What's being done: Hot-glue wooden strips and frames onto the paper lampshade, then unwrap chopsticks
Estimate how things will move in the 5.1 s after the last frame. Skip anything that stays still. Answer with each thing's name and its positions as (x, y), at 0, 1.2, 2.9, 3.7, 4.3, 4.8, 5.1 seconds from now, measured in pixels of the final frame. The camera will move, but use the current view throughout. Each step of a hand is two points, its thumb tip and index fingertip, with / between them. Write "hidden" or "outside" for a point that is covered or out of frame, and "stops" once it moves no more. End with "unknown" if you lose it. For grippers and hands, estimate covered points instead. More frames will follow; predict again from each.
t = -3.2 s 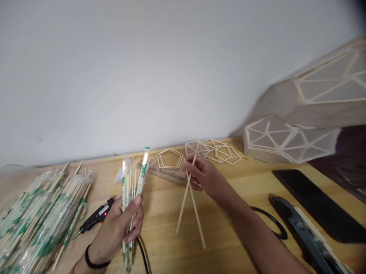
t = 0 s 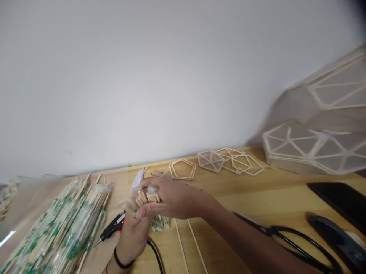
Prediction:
bundle of wooden chopsticks: (150, 204) (151, 201) (158, 214) (151, 204) (151, 210) (153, 209) (157, 210)
left hand: (157, 202)/(158, 214) (149, 198)/(158, 191) (165, 215)/(166, 207) unknown

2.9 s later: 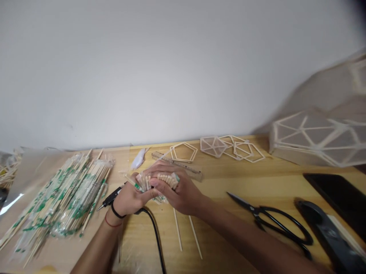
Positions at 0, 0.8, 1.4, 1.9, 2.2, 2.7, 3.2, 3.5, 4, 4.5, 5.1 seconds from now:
bundle of wooden chopsticks: (158, 187) (152, 179) (152, 184) (153, 184) (157, 185) (160, 184) (157, 180) (158, 181) (157, 183) (159, 181) (158, 178)
right hand: (148, 180)/(143, 185) (143, 180)/(148, 180) (153, 175)/(167, 189) (155, 183)/(163, 197) (151, 187)/(153, 190) (148, 184)/(155, 191) (143, 182)/(146, 180) (142, 181)/(146, 185) (142, 184)/(151, 185) (139, 181)/(148, 180) (142, 182)/(148, 182)

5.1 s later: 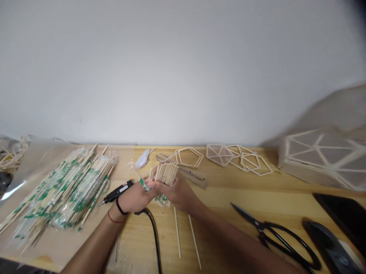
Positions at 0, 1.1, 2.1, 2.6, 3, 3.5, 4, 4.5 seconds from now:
bundle of wooden chopsticks: (163, 180) (162, 181) (157, 181) (164, 187) (160, 188) (160, 183) (157, 183) (157, 184)
right hand: (147, 183)/(152, 184) (149, 180)/(152, 182) (157, 180)/(158, 191) (143, 191)/(151, 191) (143, 187)/(154, 194) (149, 182)/(150, 188) unknown

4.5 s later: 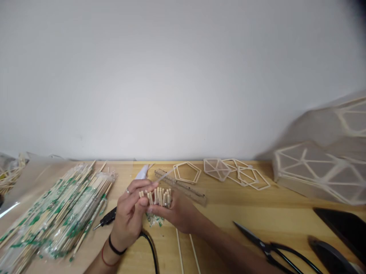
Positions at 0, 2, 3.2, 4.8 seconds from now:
bundle of wooden chopsticks: (156, 202) (169, 217) (189, 189) (202, 251)
bunch of empty green-printed plastic wrappers: hidden hidden (179, 200) (93, 171)
right hand: (148, 208)/(157, 208) (144, 220)/(147, 246) (195, 151)/(184, 174) (170, 172)/(183, 187)

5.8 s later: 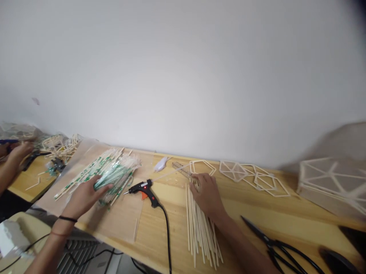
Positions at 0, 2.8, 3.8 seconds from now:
bunch of empty green-printed plastic wrappers: (112, 177) (166, 164) (161, 152)
bundle of plastic-wrapped chopsticks: hidden (170, 188) (180, 176)
left hand: (110, 183)/(102, 178) (174, 193)/(166, 192) (172, 166)/(163, 179)
right hand: (192, 182)/(190, 178) (168, 176)/(170, 178) (170, 177)/(170, 177)

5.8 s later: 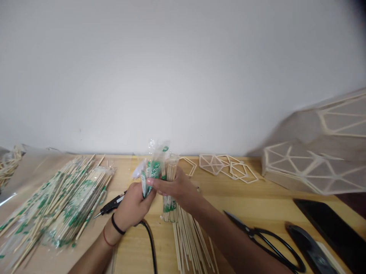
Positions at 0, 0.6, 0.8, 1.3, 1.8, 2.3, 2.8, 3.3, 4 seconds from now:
bunch of empty green-printed plastic wrappers: (153, 167) (144, 173) (133, 169) (145, 180) (142, 184) (139, 185) (137, 176) (140, 177) (135, 177)
bundle of plastic-wrapped chopsticks: (170, 186) (169, 188) (171, 186) (171, 187) (174, 184) (177, 180) (161, 179) (161, 180) (160, 183)
left hand: (157, 188)/(157, 195) (157, 187)/(147, 197) (151, 179)/(142, 196) (164, 195)/(158, 201) (162, 192)/(156, 196) (153, 179)/(147, 199) (158, 185)/(154, 176) (158, 181)/(144, 199) (158, 182)/(154, 183)
right hand: (145, 182)/(154, 185) (144, 191)/(151, 181) (143, 183)/(161, 182) (145, 189)/(152, 189) (145, 185)/(149, 179) (156, 167)/(149, 173) (148, 170)/(145, 177) (151, 184)/(160, 184) (157, 178)/(162, 185)

